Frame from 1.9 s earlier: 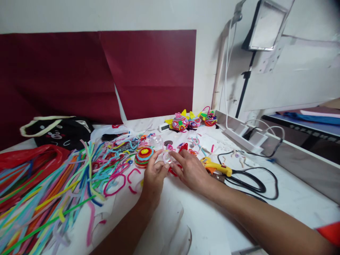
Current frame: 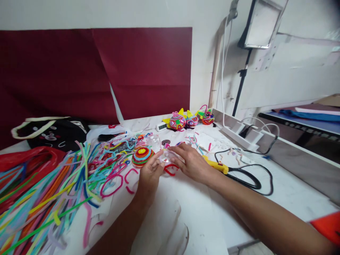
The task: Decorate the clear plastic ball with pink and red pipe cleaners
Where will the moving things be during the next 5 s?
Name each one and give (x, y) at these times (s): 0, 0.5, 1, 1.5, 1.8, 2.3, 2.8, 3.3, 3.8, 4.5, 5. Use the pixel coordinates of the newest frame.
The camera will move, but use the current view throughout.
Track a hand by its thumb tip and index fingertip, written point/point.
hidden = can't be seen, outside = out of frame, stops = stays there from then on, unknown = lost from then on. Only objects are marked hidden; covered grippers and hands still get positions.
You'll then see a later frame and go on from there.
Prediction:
left hand: (167, 162)/(163, 151) (168, 162)/(165, 151) (167, 163)/(164, 151) (170, 165)/(164, 150) (170, 164)/(164, 150) (170, 164)/(164, 150) (170, 164)/(163, 151) (162, 159)/(156, 147) (158, 161)/(154, 144) stops
right hand: (172, 158)/(168, 149) (171, 161)/(167, 152) (171, 162)/(168, 153) (171, 162)/(167, 152) (170, 162)/(166, 153) (170, 163)/(166, 153) (170, 161)/(166, 153) (182, 145)/(179, 147) (175, 146)/(177, 140) (172, 155)/(173, 145) (172, 154)/(174, 144)

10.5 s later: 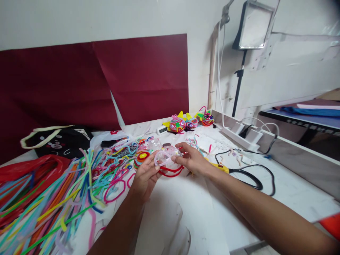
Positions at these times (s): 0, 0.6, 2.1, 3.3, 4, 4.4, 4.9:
right hand: (172, 158)/(175, 148) (173, 159)/(174, 148) (172, 158)/(174, 148) (173, 158)/(174, 148) (171, 166)/(173, 147) (166, 174)/(171, 147) (168, 173)/(172, 147)

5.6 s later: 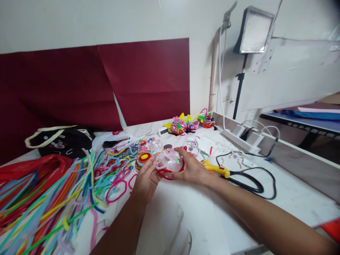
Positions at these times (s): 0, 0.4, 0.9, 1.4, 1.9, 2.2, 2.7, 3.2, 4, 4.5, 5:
left hand: (158, 162)/(157, 152) (158, 163)/(158, 154) (159, 162)/(160, 157) (166, 165)/(168, 158) (168, 167)/(170, 158) (167, 167)/(169, 160) (168, 166)/(170, 162) (168, 166)/(170, 161) (157, 161)/(158, 157) (158, 161)/(159, 154) (156, 161)/(157, 150)
right hand: (167, 176)/(173, 150) (169, 178)/(173, 150) (170, 166)/(174, 149) (171, 159)/(176, 151) (171, 161)/(177, 152) (171, 162)/(176, 152) (169, 163)/(175, 152) (169, 164)/(176, 151) (173, 162)/(173, 149) (173, 163)/(173, 151) (174, 158)/(174, 151)

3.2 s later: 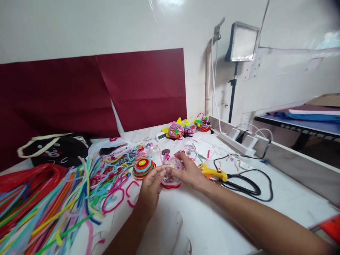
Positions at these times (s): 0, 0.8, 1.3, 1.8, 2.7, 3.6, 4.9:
clear plastic ball with pink and red pipe cleaners: (172, 173) (165, 168) (166, 169) (166, 166) (167, 165) (167, 166) (162, 163)
left hand: (166, 172)/(168, 167) (155, 167)/(156, 163) (156, 167)/(157, 160) (154, 168)/(155, 156) (157, 169)/(155, 156) (157, 170)/(153, 157) (147, 168)/(144, 154)
right hand: (167, 170)/(173, 156) (171, 167)/(171, 154) (171, 168)/(171, 156) (172, 163)/(172, 156) (172, 163)/(174, 155) (171, 164)/(174, 156) (177, 158)/(176, 152)

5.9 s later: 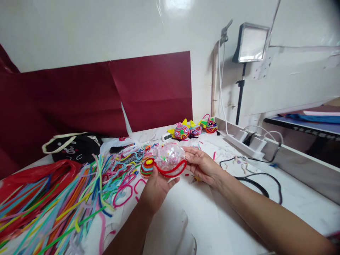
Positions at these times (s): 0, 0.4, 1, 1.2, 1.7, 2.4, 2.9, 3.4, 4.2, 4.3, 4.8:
clear plastic ball with pink and red pipe cleaners: (170, 159) (168, 162) (164, 161) (159, 158) (151, 154) (144, 151) (126, 136) (99, 151) (32, 187) (24, 193) (54, 203)
short light blue pipe cleaner: hidden hidden hidden hidden hidden outside outside outside outside outside (144, 211)
left hand: (156, 163)/(164, 154) (167, 167)/(165, 160) (162, 167)/(159, 165) (156, 165)/(153, 163) (149, 160)/(147, 156) (141, 155)/(139, 158) (120, 143)/(123, 142) (93, 156)/(95, 157) (19, 203)/(21, 202) (11, 209)/(13, 205) (55, 219)/(48, 210)
right hand: (185, 156)/(182, 149) (181, 159)/(180, 153) (182, 157)/(181, 151) (197, 152)/(196, 148) (235, 163)/(234, 162) (266, 200)/(260, 197) outside/(178, 254) (176, 252)/(175, 238) (133, 236)/(134, 234) (136, 228)/(136, 227) (108, 247)/(107, 245)

